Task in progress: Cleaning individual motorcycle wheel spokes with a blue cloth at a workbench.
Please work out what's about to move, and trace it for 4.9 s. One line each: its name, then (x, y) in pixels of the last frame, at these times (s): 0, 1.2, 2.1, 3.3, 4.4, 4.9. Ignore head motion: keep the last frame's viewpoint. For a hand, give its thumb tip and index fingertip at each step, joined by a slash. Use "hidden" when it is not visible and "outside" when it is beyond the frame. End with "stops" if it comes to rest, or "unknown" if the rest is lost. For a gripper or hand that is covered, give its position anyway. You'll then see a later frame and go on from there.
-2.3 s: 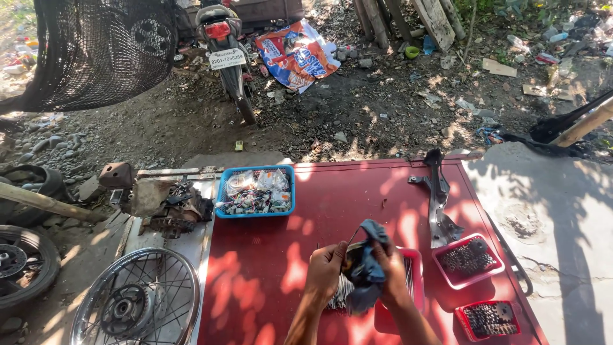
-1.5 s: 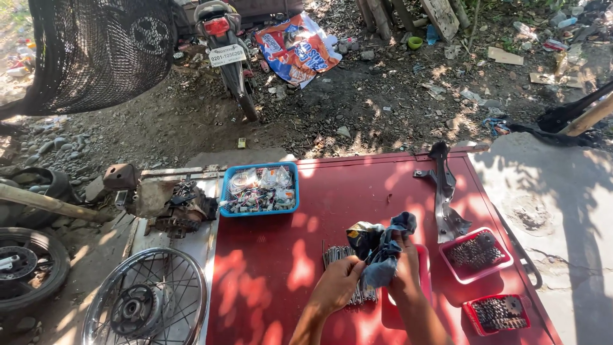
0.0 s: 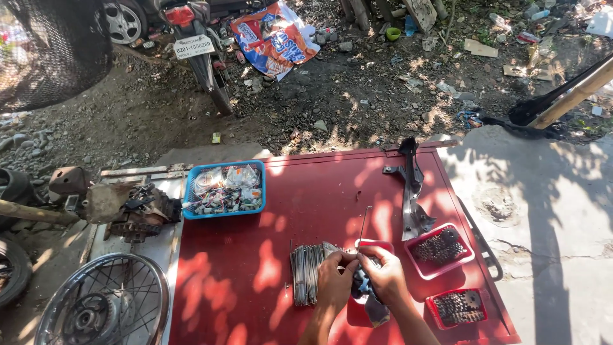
blue cloth: (367, 290) (378, 326) (341, 342) (341, 312) (349, 272) (340, 271)
metal wheel spoke: (362, 233) (362, 300) hidden hidden hidden hidden
metal wheel spoke: hidden hidden hidden hidden (350, 274) (304, 275)
left hand: (356, 262)/(358, 260) (362, 305)/(363, 298) (318, 316)/(319, 314) (310, 302)/(313, 303) (336, 314)/(341, 311) (273, 294)/(278, 287)
right hand: (362, 260)/(360, 250) (366, 301)/(366, 300) (326, 319)/(325, 313) (338, 293)/(338, 296) (365, 252)/(353, 258) (343, 256)/(335, 259)

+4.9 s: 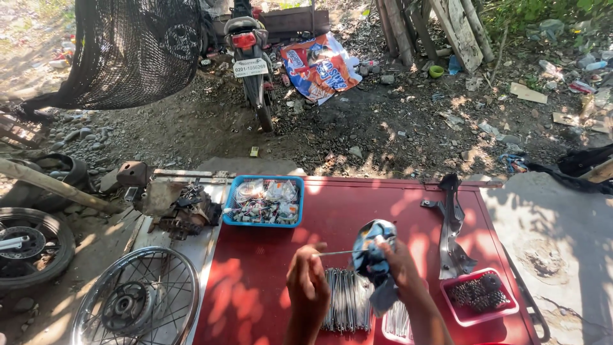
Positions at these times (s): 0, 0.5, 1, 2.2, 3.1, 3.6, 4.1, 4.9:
blue cloth: (375, 259) (367, 259) (370, 257) (369, 265) (374, 300) (355, 278) (368, 305) (372, 290)
metal wheel spoke: (343, 253) (345, 253) (353, 270) (345, 261) (313, 270) (314, 283) (308, 270) (348, 267)
left hand: (316, 259)/(322, 254) (337, 255)/(336, 240) (360, 266)/(348, 240) (353, 270)/(347, 256) (351, 279)/(337, 282) (335, 271)/(339, 269) (330, 252)/(324, 268) (346, 257)/(342, 271)
right hand: (379, 243)/(370, 248) (370, 249)/(362, 255) (373, 247)/(367, 257) (375, 256)/(365, 249) (355, 278)/(359, 291) (361, 255)/(361, 273) (345, 283)/(361, 295) (373, 255)/(365, 263)

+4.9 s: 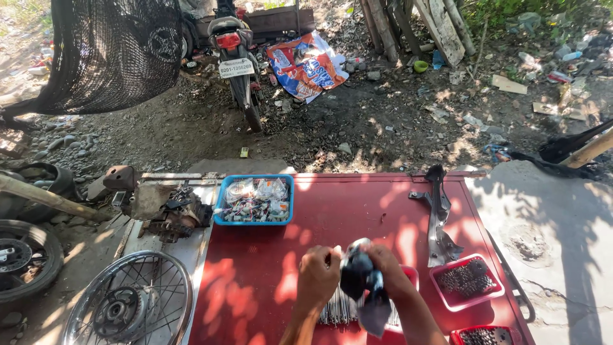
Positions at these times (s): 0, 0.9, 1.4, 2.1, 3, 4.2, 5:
blue cloth: (364, 283) (355, 273) (365, 255) (371, 250) (354, 245) (351, 261) (361, 251)
metal wheel spoke: (340, 261) (342, 263) (342, 248) (323, 246) (337, 251) (319, 275) (354, 269)
left hand: (338, 251)/(335, 265) (341, 262)/(341, 263) (337, 258)/(338, 261) (324, 251)/(324, 254) (340, 253)/(336, 258) (335, 271)/(330, 279) (352, 274)/(353, 276)
right hand: (364, 248)/(357, 257) (358, 248)/(355, 255) (370, 238)/(376, 229) (396, 230)/(390, 225) (374, 242)/(362, 229) (355, 263)/(359, 267) (364, 251)/(369, 253)

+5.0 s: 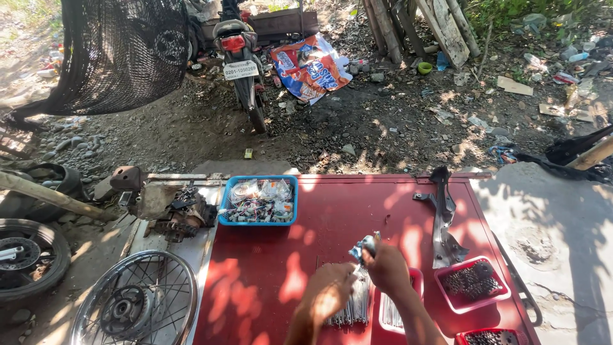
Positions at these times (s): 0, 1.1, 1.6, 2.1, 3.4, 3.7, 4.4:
blue cloth: (363, 251) (346, 250) (347, 253) (335, 256) (353, 268) (381, 250) (364, 253)
metal wheel spoke: (356, 268) (347, 257) (356, 233) (327, 263) (365, 246) (363, 269) (381, 229)
left hand: (354, 274)/(355, 276) (348, 256)/(356, 265) (338, 262)/(339, 279) (320, 270)/(323, 285) (349, 274)/(352, 287) (360, 280)/(362, 298) (362, 268)/(366, 277)
right hand: (366, 250)/(371, 253) (360, 245)/(344, 252) (362, 241)/(349, 245) (349, 248)/(338, 244) (360, 259)/(350, 253) (379, 253)/(374, 243) (377, 247)/(370, 242)

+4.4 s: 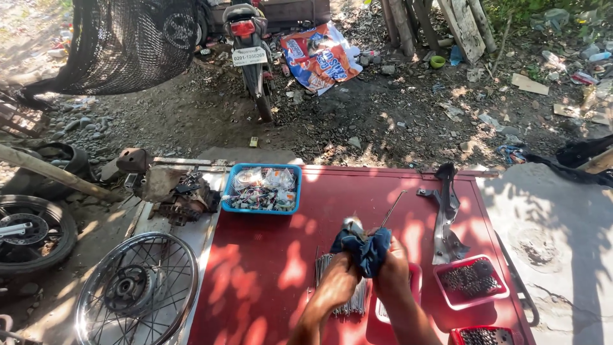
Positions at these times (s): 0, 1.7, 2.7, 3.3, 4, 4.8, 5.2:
blue cloth: (364, 247) (363, 249) (345, 279) (344, 277) (340, 282) (377, 249) (360, 250)
metal wheel spoke: (382, 225) (374, 237) (323, 245) (320, 225) (313, 229) (306, 258) (356, 254)
left hand: (361, 262)/(365, 272) (351, 252)/(359, 251) (307, 219)/(322, 226) (321, 225)/(332, 226) (312, 224)/(320, 224) (290, 226)/(298, 233) (352, 269)/(357, 270)
right hand: (378, 242)/(371, 237) (378, 235)/(371, 234) (339, 261)/(335, 273) (340, 259)/(333, 265) (336, 260)/(334, 268) (383, 233)/(375, 240) (372, 248)/(364, 244)

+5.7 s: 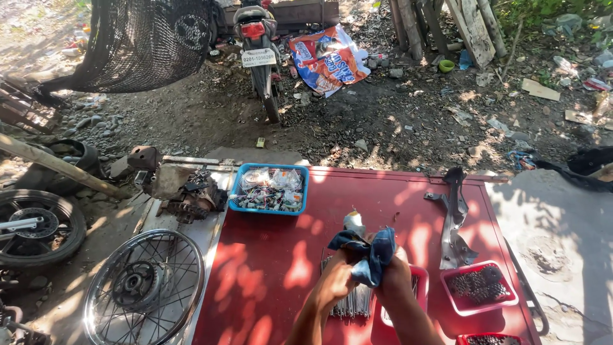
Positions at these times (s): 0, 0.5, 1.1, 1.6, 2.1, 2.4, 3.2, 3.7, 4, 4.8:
blue cloth: (367, 251) (403, 239) (370, 280) (357, 271) (339, 271) (360, 269) (374, 266) (418, 257) (390, 266) (416, 258)
metal wheel spoke: (364, 254) (361, 253) (349, 271) (341, 267) (337, 275) (341, 281) (388, 249) (395, 273) (409, 244) (381, 273)
left hand: (363, 273)/(370, 263) (355, 263)/(352, 282) (341, 273)/(338, 286) (331, 277)/(331, 286) (328, 280)/(324, 300) (329, 283)/(326, 303) (371, 281)/(367, 301) (383, 279)/(380, 297) (386, 284)/(390, 288) (369, 278)/(369, 294)
right hand: (381, 251)/(373, 246) (406, 243)/(411, 233) (372, 264)/(362, 271) (365, 258)/(361, 260) (349, 264)/(341, 265) (372, 261)/(360, 263) (386, 256)/(384, 240) (405, 252)/(404, 236) (383, 271)/(384, 252) (417, 249)/(417, 240)

